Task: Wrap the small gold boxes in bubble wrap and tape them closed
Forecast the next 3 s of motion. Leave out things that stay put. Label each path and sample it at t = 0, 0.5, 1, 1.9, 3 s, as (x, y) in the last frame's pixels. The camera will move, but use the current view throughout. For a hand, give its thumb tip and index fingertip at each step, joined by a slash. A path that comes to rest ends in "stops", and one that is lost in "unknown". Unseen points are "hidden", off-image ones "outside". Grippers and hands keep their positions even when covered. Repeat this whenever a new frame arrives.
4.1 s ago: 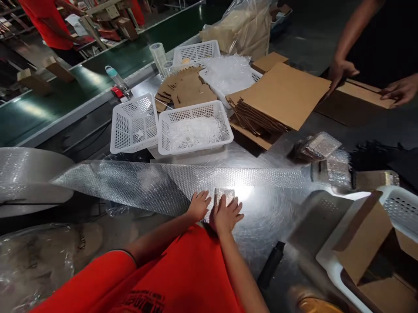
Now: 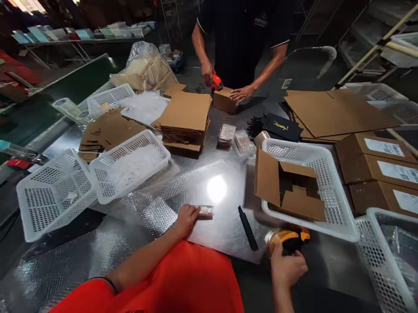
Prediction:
small gold box: (204, 211) (203, 212) (197, 211) (204, 207) (207, 193)
yellow tape dispenser: (287, 241) (253, 264) (193, 228) (192, 232) (196, 210)
left hand: (198, 213)/(202, 209) (198, 214)/(201, 212) (193, 212)/(199, 205) (196, 209)/(206, 203) (198, 205)/(201, 193)
right hand: (274, 238)/(287, 245) (254, 274)/(254, 278) (200, 231)/(202, 240) (194, 241)/(193, 244) (197, 217)/(194, 225)

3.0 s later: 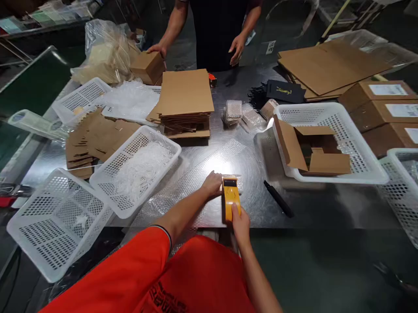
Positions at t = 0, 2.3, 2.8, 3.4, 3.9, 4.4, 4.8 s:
small gold box: (229, 178) (251, 180) (243, 200) (244, 186) (269, 115) stops
long bubble wrap sheet: (157, 209) (157, 209) (157, 209) (157, 229) (159, 231) (155, 238) (164, 231)
yellow tape dispenser: (231, 198) (326, 222) (321, 207) stops
left hand: (223, 192)/(222, 179) (275, 181)/(265, 166) (254, 187)/(249, 183) (214, 200)/(203, 186) (201, 213)/(196, 195) (196, 229)/(195, 207) (193, 216)/(190, 207)
right hand: (234, 205)/(230, 212) (334, 224)/(343, 240) (305, 200)/(303, 195) (250, 163)/(246, 172) (240, 139)/(242, 141) (221, 177)/(214, 169) (305, 143)/(302, 138)

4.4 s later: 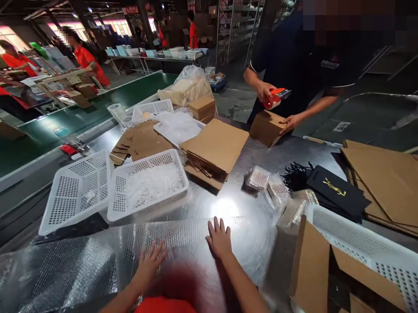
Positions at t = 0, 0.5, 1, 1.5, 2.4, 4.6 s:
long bubble wrap sheet: (114, 256) (127, 253) (126, 252) (109, 261) (100, 263) (101, 261)
left hand: (154, 275)/(168, 248) (159, 259)/(164, 245) (159, 261)/(163, 242) (168, 262)/(175, 248) (170, 270)/(180, 248) (212, 249)/(212, 251)
right hand: (209, 237)/(208, 221) (325, 283)/(325, 271) unknown

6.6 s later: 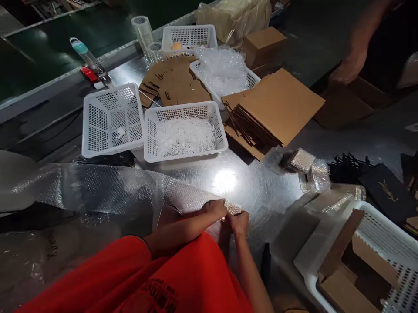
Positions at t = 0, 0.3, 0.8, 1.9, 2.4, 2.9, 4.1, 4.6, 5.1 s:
small gold box: (231, 210) (245, 218) (230, 211) (234, 209) (234, 209) (234, 209) (229, 208) (229, 209) (235, 221)
long bubble wrap sheet: (131, 190) (134, 195) (121, 194) (123, 199) (118, 200) (118, 200) (108, 202) (125, 194) (125, 194)
black utility knife: (266, 263) (266, 263) (266, 263) (266, 263) (268, 262) (214, 209) (276, 267) stops
left hand: (224, 210)/(225, 207) (210, 207)/(214, 201) (203, 211)/(208, 211) (200, 212)/(209, 206) (199, 206)/(210, 202) (199, 207)/(211, 200) (185, 182)/(185, 180) unknown
right hand: (227, 211)/(236, 210) (240, 216)/(255, 213) (225, 212)/(236, 206) (229, 210)/(248, 209) (264, 269)/(267, 271) (217, 221)/(218, 212) (231, 214)/(234, 207) (235, 215)/(234, 206) unknown

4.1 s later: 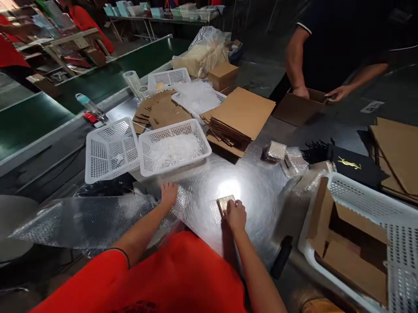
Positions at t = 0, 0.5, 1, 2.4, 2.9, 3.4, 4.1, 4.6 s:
small gold box: (226, 206) (226, 207) (233, 217) (226, 223) (227, 214) (230, 216) (235, 218) (231, 220)
long bubble wrap sheet: (111, 219) (127, 208) stops
yellow tape dispenser: (320, 306) (320, 306) (320, 306) hidden (233, 230) (231, 236) (225, 241) (230, 228)

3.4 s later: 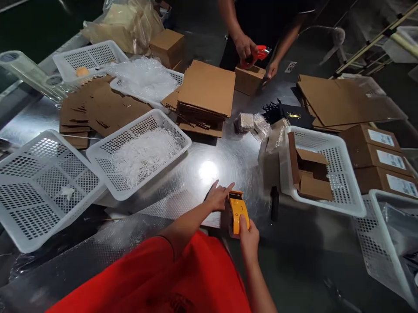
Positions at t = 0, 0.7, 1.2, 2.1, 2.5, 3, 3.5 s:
small gold box: (228, 195) (232, 195) (228, 197) (225, 175) (229, 180) (228, 182) (238, 185)
yellow tape dispenser: (238, 213) (234, 219) (234, 206) (233, 185) (234, 210) (235, 208) (250, 211)
left hand: (225, 207)/(231, 182) (225, 209)/(232, 189) (222, 208)/(228, 190) (226, 186)/(225, 173) (224, 188)/(224, 174) (237, 182)/(234, 174) (245, 196)/(244, 190)
right hand: (242, 214)/(239, 221) (240, 223)/(234, 228) unknown

